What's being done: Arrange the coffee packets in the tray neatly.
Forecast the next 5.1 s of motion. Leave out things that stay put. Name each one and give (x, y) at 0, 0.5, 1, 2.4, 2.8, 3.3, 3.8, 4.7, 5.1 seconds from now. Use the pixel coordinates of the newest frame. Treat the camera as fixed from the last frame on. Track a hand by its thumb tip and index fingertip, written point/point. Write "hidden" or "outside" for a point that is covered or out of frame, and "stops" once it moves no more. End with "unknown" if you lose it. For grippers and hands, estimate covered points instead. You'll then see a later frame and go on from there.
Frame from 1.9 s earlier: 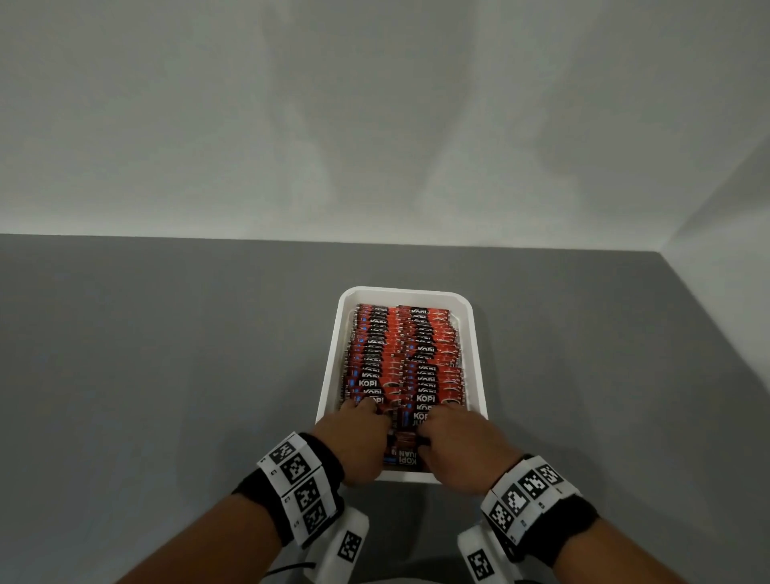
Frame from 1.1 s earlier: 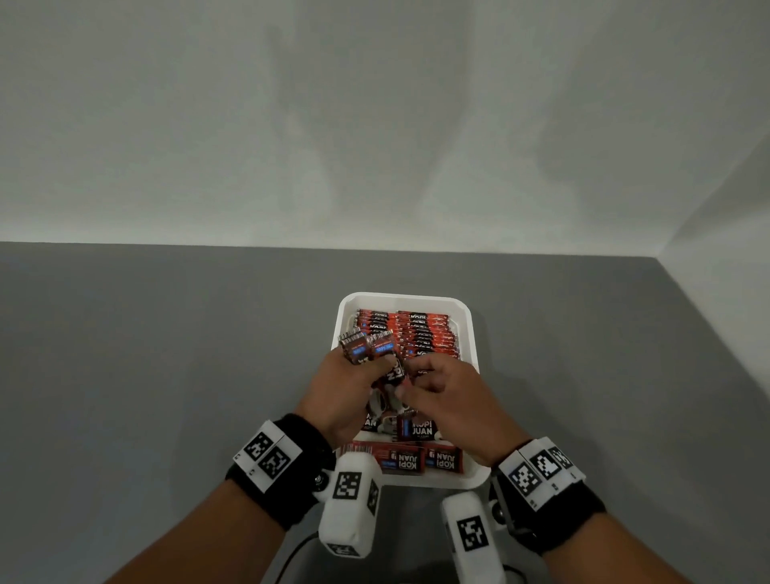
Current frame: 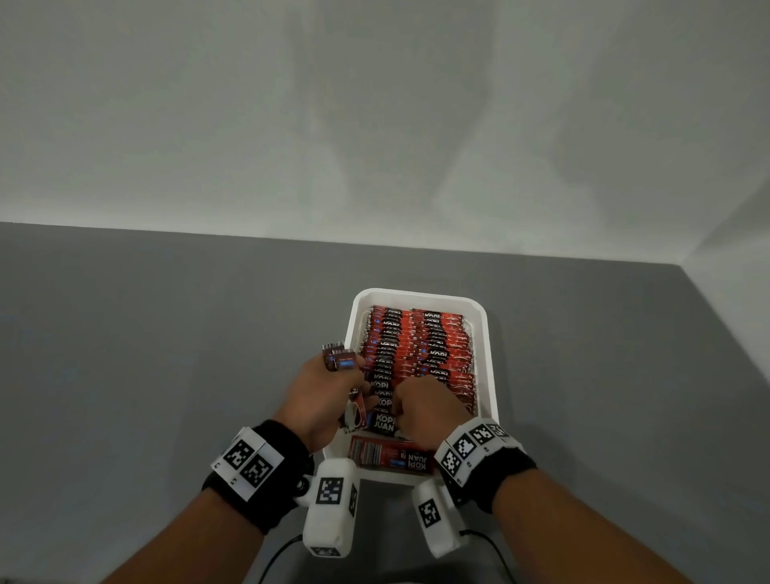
red Kopi Juan coffee packet: hidden (382, 365) (411, 374) (417, 434) (422, 434) (422, 434) (422, 434) (422, 434) hidden
red Kopi Juan coffee packet: (344, 365) (351, 353) (357, 357) hidden hidden (393, 373) (399, 398) (386, 415) (381, 422)
bunch of red coffee packets: (395, 455) (395, 455) (395, 455) (395, 455) (395, 455) (395, 455) (395, 455) (395, 455) (412, 460)
left hand: (361, 385)/(367, 370) (392, 364)/(392, 354) (393, 368)/(391, 364) (409, 493)/(399, 456) (410, 491)/(398, 454) (399, 382)/(411, 367) (359, 366)/(357, 360) (408, 458)/(404, 454) (403, 481)/(394, 479)
right hand: (399, 413)/(395, 412) (396, 379)/(396, 368) (428, 381)/(427, 368) (428, 448)/(434, 457) (416, 450)/(430, 465) (406, 398)/(407, 378) (420, 400)/(416, 392) (446, 457)/(445, 457) (435, 456)/(436, 441)

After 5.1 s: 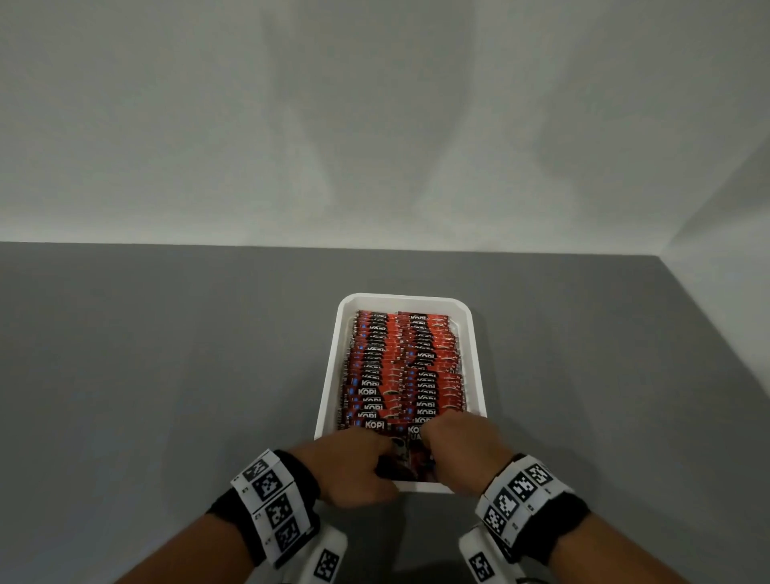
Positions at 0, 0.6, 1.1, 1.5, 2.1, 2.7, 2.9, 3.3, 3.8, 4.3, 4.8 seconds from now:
bunch of red coffee packets: (403, 461) (379, 419) (391, 386) (403, 396) (405, 363) (370, 349) (380, 349) (387, 350) (393, 349) (392, 348) (414, 353)
left hand: (398, 482)/(390, 480) (375, 417)/(398, 417) (407, 366)/(421, 361) (418, 369)/(431, 367) (426, 366)/(431, 360) (401, 354)/(397, 346) (402, 352)/(410, 352) (400, 344)/(409, 342) (413, 364)/(414, 357) (399, 348)/(417, 352) (420, 366)/(416, 376)
right hand: (430, 456)/(430, 440) (445, 456)/(438, 462) (408, 396)/(407, 372) (386, 448)/(383, 323) (423, 340)/(424, 322) (415, 381)/(418, 353) (407, 366)/(396, 355) (429, 324)/(423, 344) (408, 324)/(401, 335) (418, 338)/(415, 350) (413, 325)/(406, 328)

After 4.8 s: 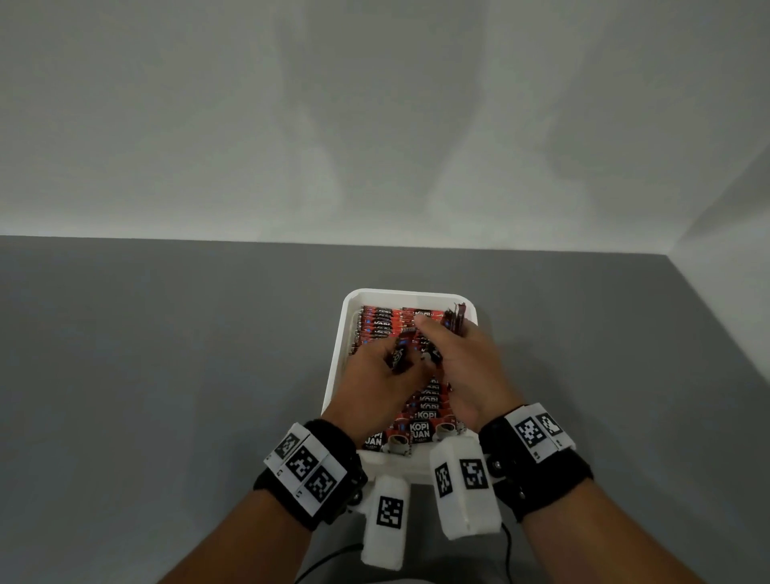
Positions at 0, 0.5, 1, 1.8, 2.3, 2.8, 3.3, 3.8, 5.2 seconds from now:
bunch of red coffee packets: (421, 344) (434, 338) (440, 336) (411, 358) (392, 329) (384, 333) (368, 333) (393, 415) (395, 413)
red Kopi Juan coffee packet: hidden hidden hidden hidden hidden (401, 334) (407, 364) (418, 441) (416, 434)
left hand: (427, 360)/(422, 370) (411, 365)/(412, 352) (438, 374)/(439, 358) (417, 338)/(413, 350) (411, 322)/(416, 310) (399, 325)/(412, 320) (395, 351)/(390, 342) (386, 423)/(394, 416) (378, 424)/(388, 408)
right hand: (420, 319)/(413, 322) (422, 330)/(413, 333) (416, 327)/(404, 329) (391, 416)/(395, 296) (408, 348)/(410, 335) (412, 338)/(426, 343) (418, 367)/(424, 350) (445, 423)/(431, 426) (429, 428)/(423, 424)

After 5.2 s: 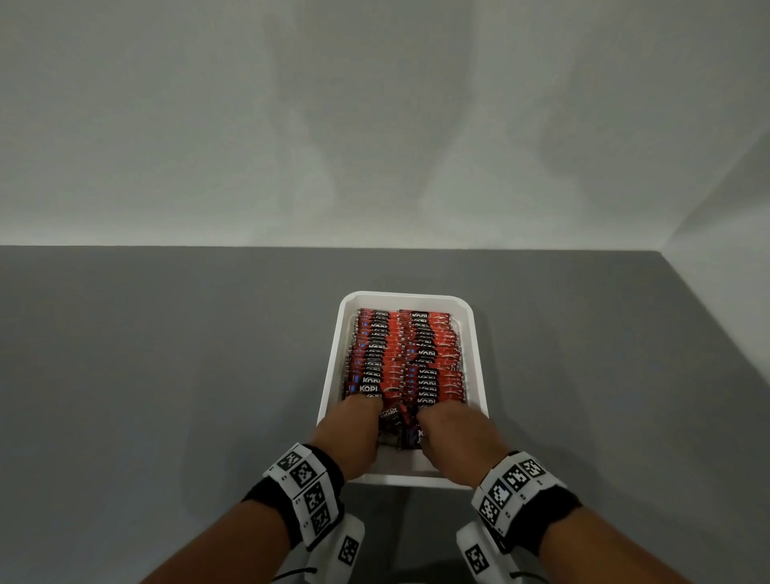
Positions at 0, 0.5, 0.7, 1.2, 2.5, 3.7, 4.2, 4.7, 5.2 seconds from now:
bunch of red coffee packets: (392, 415) (370, 381) (373, 372) (354, 359) (353, 361) hidden hidden hidden hidden
red Kopi Juan coffee packet: (413, 437) (420, 447) (431, 448) (431, 448) (431, 448) hidden hidden hidden hidden
red Kopi Juan coffee packet: hidden hidden (387, 370) (391, 375) (372, 445) (372, 445) hidden hidden hidden
red Kopi Juan coffee packet: hidden hidden hidden hidden (402, 387) (428, 455) stops
red Kopi Juan coffee packet: hidden hidden hidden hidden hidden (387, 388) (374, 452) hidden hidden
left hand: (375, 428)/(385, 411) (376, 398)/(389, 393) (392, 386)/(398, 367) (391, 376)/(391, 361) (385, 381)/(387, 367) (381, 390)/(377, 373) (352, 389)/(363, 383) (394, 447)/(397, 444) (393, 436)/(398, 414)
right hand: (426, 431)/(420, 427) (422, 421)/(425, 428) (406, 398)/(408, 386) (406, 394)/(406, 380) (409, 400)/(406, 384) (403, 402)/(408, 393) (395, 446)/(390, 443) (430, 442)/(432, 443) (427, 433)/(420, 428)

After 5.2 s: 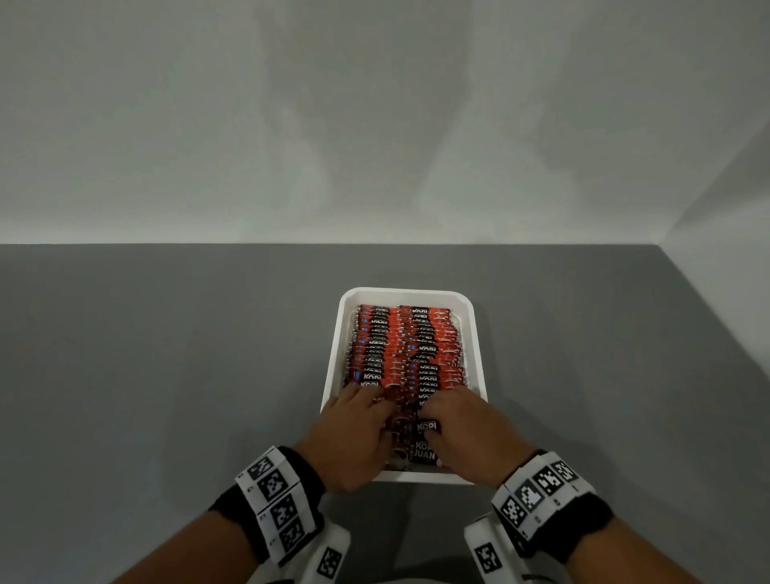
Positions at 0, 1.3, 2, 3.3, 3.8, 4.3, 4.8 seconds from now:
left hand: (393, 433)/(397, 411) (409, 400)/(405, 360) (397, 387)/(389, 345) (396, 360)/(392, 324) (391, 402)/(388, 353) (391, 420)/(392, 370) (388, 434)/(398, 396)
right hand: (427, 430)/(419, 425) (411, 406)/(415, 361) (408, 385)/(421, 340) (406, 357)/(418, 322) (409, 400)/(421, 349) (408, 424)/(418, 370) (424, 430)/(415, 396)

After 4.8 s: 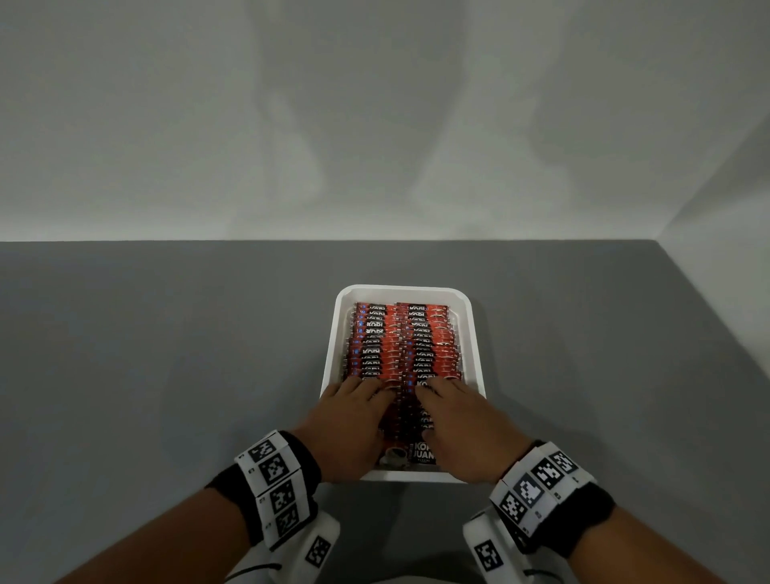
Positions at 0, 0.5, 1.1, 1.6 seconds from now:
left hand: (387, 433)/(397, 395) (371, 436)/(382, 435) (380, 444)/(383, 426) (365, 404)/(363, 393)
right hand: (423, 429)/(413, 394) (436, 435)/(426, 433) (439, 442)/(427, 430) (441, 403)/(445, 400)

